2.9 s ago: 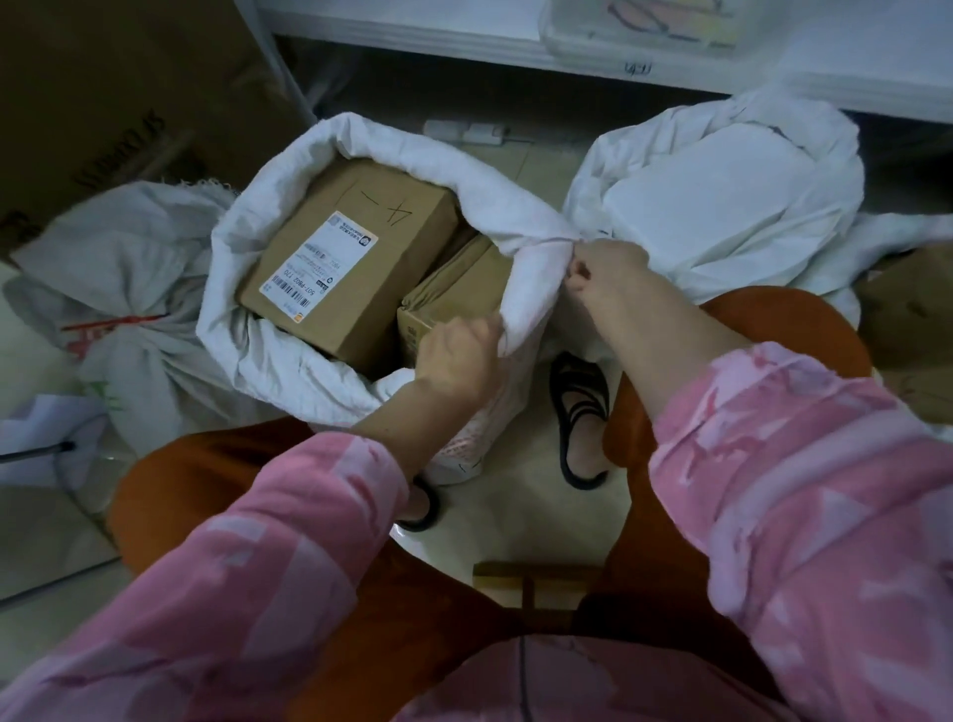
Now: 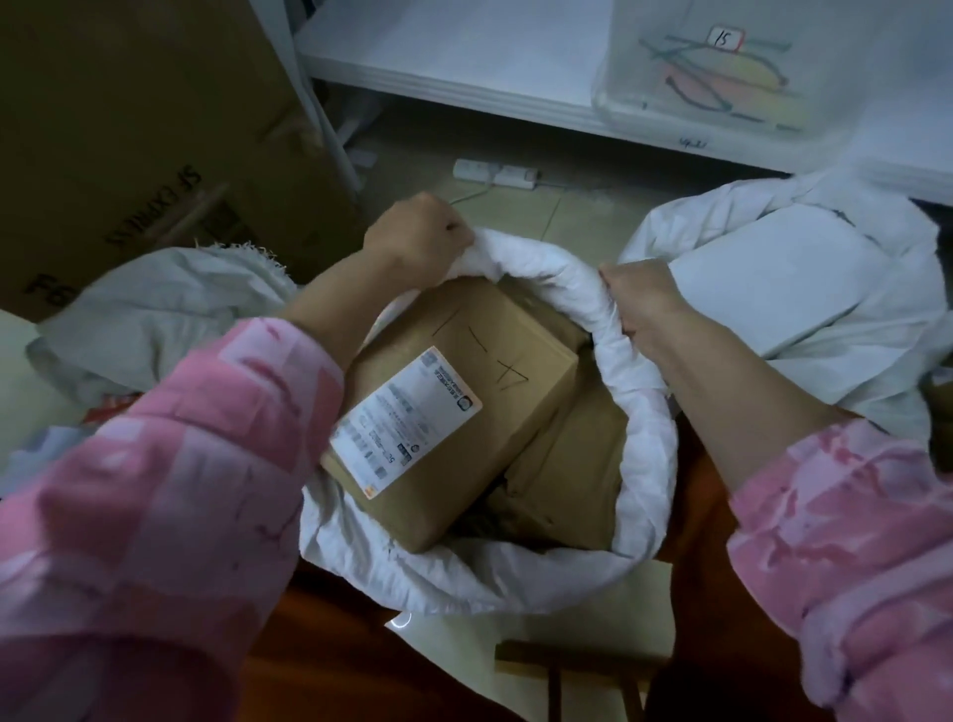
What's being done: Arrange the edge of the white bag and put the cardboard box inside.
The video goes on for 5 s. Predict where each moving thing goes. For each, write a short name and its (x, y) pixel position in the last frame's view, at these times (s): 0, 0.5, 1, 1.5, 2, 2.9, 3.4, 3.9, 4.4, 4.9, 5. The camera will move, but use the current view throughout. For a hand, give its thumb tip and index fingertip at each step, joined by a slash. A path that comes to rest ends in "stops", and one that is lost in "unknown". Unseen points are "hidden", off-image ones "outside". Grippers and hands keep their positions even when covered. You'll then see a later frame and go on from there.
white woven sack filled with cardboard boxes: (484, 424) (500, 447) (503, 454) (497, 471) (503, 488) (495, 475) (493, 451) (474, 452) (475, 445) (453, 449) (450, 446)
right hand: (597, 267)/(592, 286) (514, 251)/(506, 269) (518, 256)/(521, 259) (411, 290)/(421, 300) (452, 290)/(443, 284) (347, 382)/(359, 361) (399, 531)/(386, 519) (354, 544)/(356, 517) (448, 543)/(431, 519) (454, 525)/(458, 503) (495, 525)/(495, 494)

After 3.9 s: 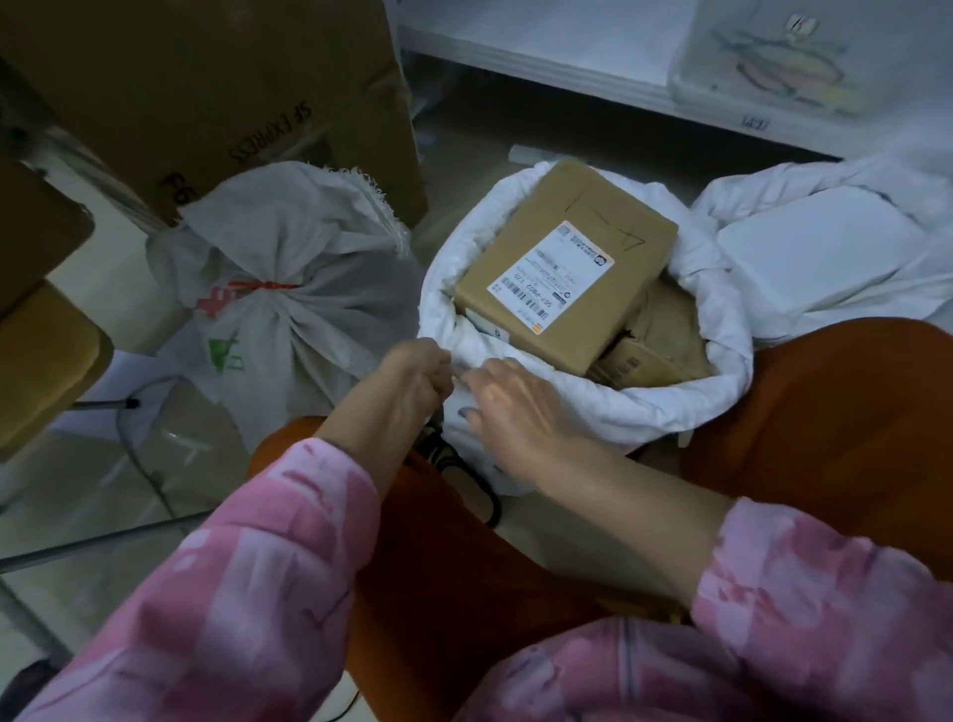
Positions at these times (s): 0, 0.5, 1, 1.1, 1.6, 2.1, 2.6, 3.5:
white woven sack filled with cardboard boxes: (581, 327) (572, 328) (551, 325) (546, 325) (541, 320) (533, 323) (532, 322) (533, 272)
left hand: (439, 366)/(431, 358) (442, 336)/(432, 366) (469, 386)/(462, 377) (463, 401)/(455, 381) (518, 391)/(524, 361) (502, 382)/(510, 376) (479, 320)/(434, 317) (418, 194)/(419, 211)
right hand: (474, 392)/(472, 376) (546, 411)/(534, 387) (557, 390)/(563, 370) (588, 400)/(590, 373) (614, 431)/(597, 415) (612, 333)/(631, 334) (673, 320)/(708, 306) (666, 188)/(674, 191)

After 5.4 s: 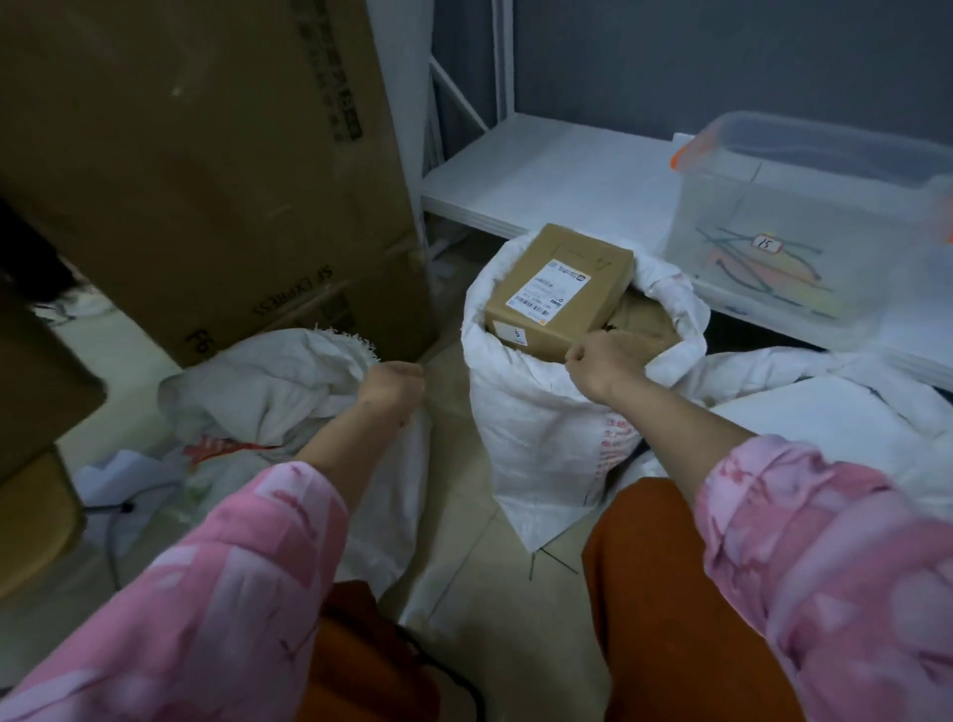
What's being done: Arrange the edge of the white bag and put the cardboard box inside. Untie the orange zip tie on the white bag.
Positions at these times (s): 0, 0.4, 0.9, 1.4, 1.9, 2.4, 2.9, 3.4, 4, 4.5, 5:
white woven sack with green and red print: (298, 439) (298, 439) (298, 439) (287, 459) (335, 443) (393, 420) (406, 445) (401, 457) (394, 457) (399, 466) (398, 472)
orange zip tie: (250, 447) (250, 447) (250, 447) (272, 447) (335, 420) (393, 373) (406, 390) (406, 403) (404, 404) (402, 413) (407, 415)
left hand: (411, 379)/(417, 368) (273, 488)/(279, 473) (234, 477)/(217, 460) (240, 447)/(247, 455) (310, 406)/(316, 422) (367, 359)/(381, 377) (384, 378)/(397, 394) (385, 386)/(393, 400) (384, 408)/(380, 399) (368, 398)/(370, 392) (389, 407)/(388, 405)
right hand: (585, 361)/(577, 377) (419, 444)/(408, 445) (333, 461)/(324, 469) (298, 459)/(294, 459) (344, 436)/(345, 430) (413, 365)/(412, 377) (419, 381)/(422, 388) (413, 399)/(410, 402) (391, 399)/(391, 402) (389, 407)/(388, 408) (392, 400)/(396, 410)

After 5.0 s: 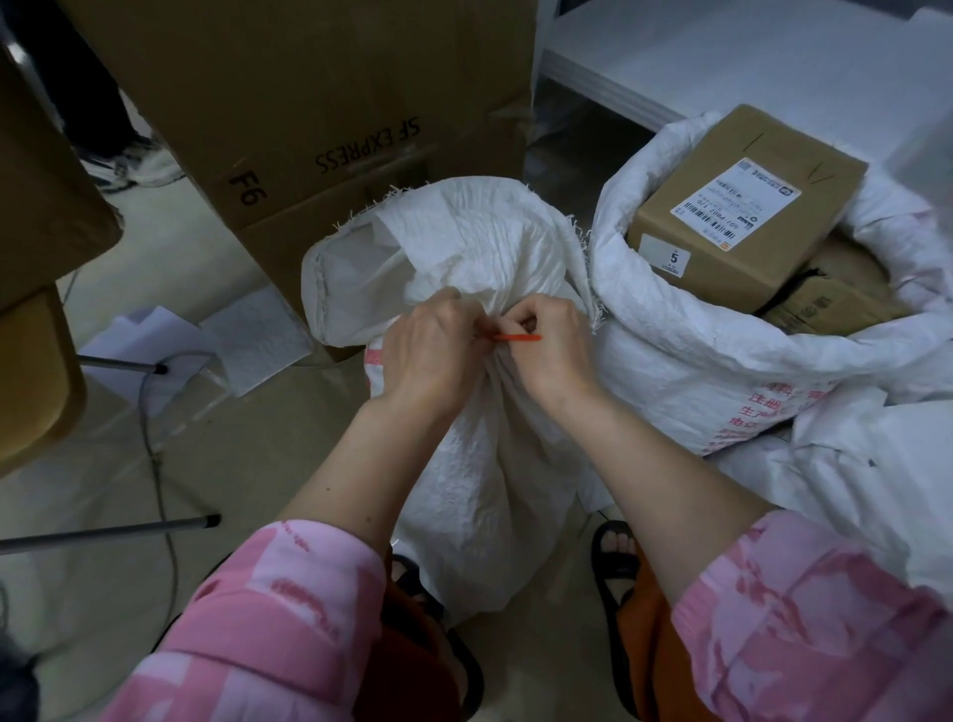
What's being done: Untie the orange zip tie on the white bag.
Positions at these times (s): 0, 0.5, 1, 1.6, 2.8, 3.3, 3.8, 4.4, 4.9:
orange zip tie: (506, 338) (515, 323) (522, 330) (516, 341) (519, 337) (513, 335) (533, 300) (766, 372) outside
left hand: (494, 324)/(490, 321) (504, 325)/(494, 320) (506, 334)/(502, 323) (501, 331)/(499, 327) (522, 333)/(512, 327) (516, 327)/(509, 323) (506, 310)/(500, 299) (749, 413)/(752, 435) outside/(937, 392)
right hand: (495, 315)/(499, 330) (501, 330)/(492, 320) (501, 337)/(500, 329) (507, 336)/(505, 334) (520, 335)/(518, 332) (522, 334)/(519, 333) (540, 301)/(536, 312) (859, 345)/(854, 319) outside

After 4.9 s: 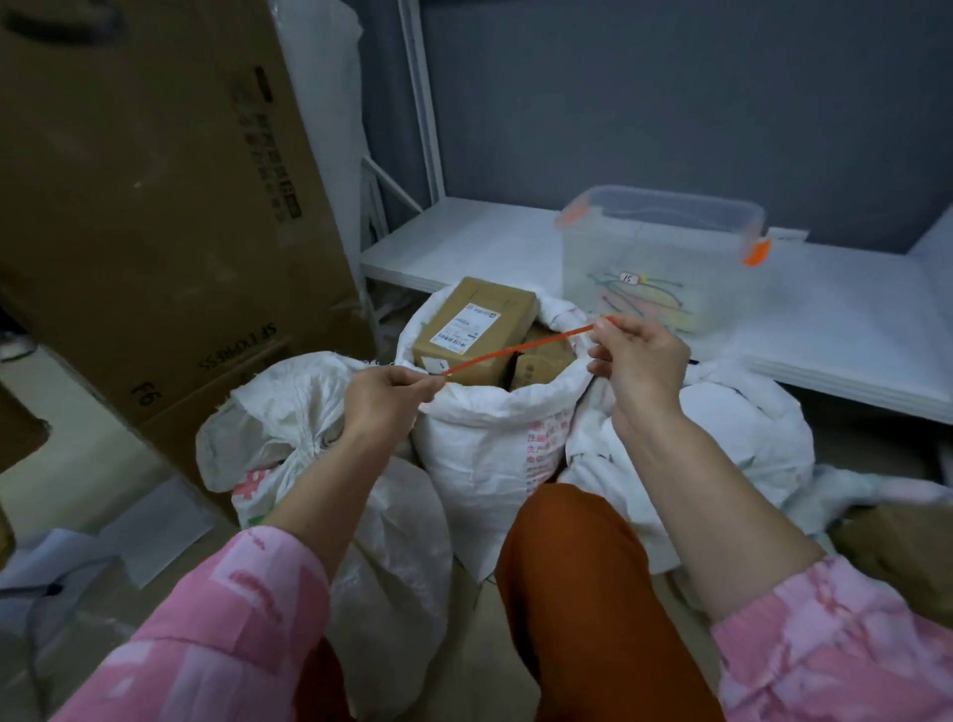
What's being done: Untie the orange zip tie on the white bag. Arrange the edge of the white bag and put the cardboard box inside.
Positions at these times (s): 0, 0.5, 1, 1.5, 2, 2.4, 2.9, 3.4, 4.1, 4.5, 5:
white woven sack with green and red print: (343, 514) (343, 514) (343, 514) (343, 514) (343, 514) (334, 489) (326, 486) (335, 458) (303, 411) (330, 437) (323, 436)
orange zip tie: (521, 347) (686, 213) (639, 272) hidden hidden hidden hidden hidden hidden hidden hidden
left hand: (445, 370)/(441, 383) (556, 264)/(536, 230) (565, 269)/(548, 253) (398, 338)/(389, 327) (267, 399)/(257, 421) (332, 408)/(327, 365) (291, 320)/(271, 285) (343, 291)/(352, 296) (225, 168)/(209, 162) (252, 229)/(262, 195) (246, 206)/(249, 208)
right hand: (599, 323)/(601, 318) (706, 226)/(708, 221) (656, 238)/(678, 231) (469, 315)/(465, 311) (295, 388)/(291, 388) (299, 364)/(331, 347) (373, 353)/(366, 353) (380, 308)/(371, 279) (298, 162)/(290, 164) (359, 206)/(347, 221) (361, 250)/(371, 237)

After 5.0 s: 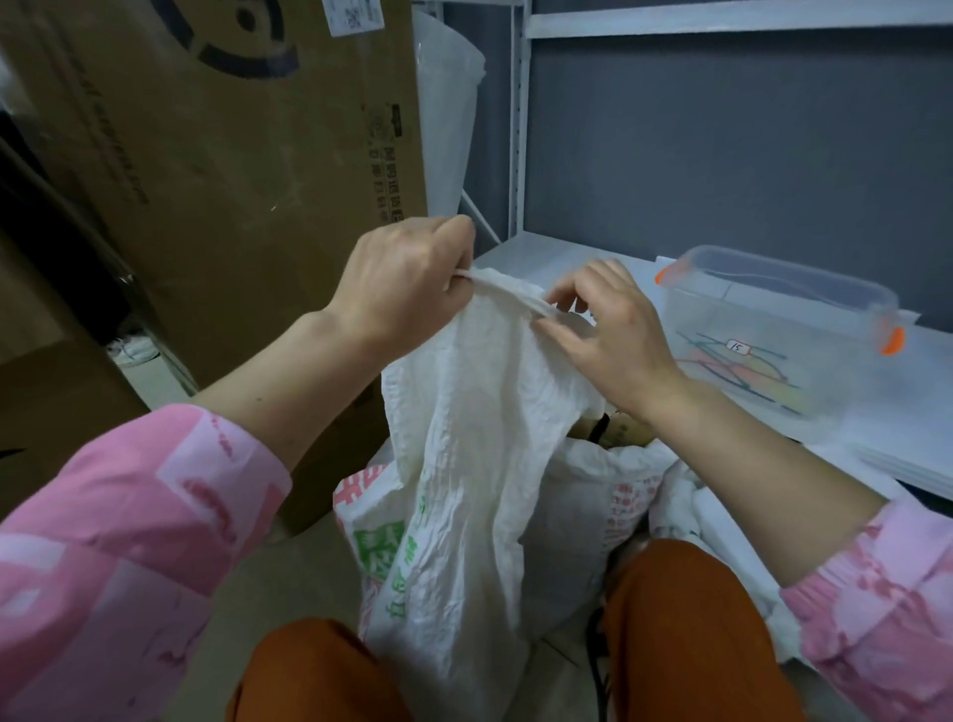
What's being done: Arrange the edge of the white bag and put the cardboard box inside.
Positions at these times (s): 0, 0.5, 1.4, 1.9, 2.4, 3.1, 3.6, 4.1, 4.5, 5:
white woven sack with green and red print: (454, 491) (465, 489) (483, 483) (469, 506) (448, 501) (438, 517) (439, 520) (432, 512) (435, 518) (439, 518)
left hand: (444, 265)/(448, 268) (494, 332)/(487, 319) (556, 306)/(562, 308) (559, 339)/(554, 335) (466, 320)/(477, 327) (466, 362)/(472, 361) (483, 380)/(467, 367) (446, 386)/(450, 377) (438, 411)/(442, 390) (413, 433)/(402, 405)
right hand: (539, 316)/(554, 306) (605, 303)/(592, 311) (607, 336)/(622, 334) (616, 324)/(602, 351) (515, 360)/(529, 346) (483, 376)/(495, 345) (526, 370)/(515, 378) (459, 402)/(477, 384) (501, 397)/(500, 390) (496, 379)/(507, 380)

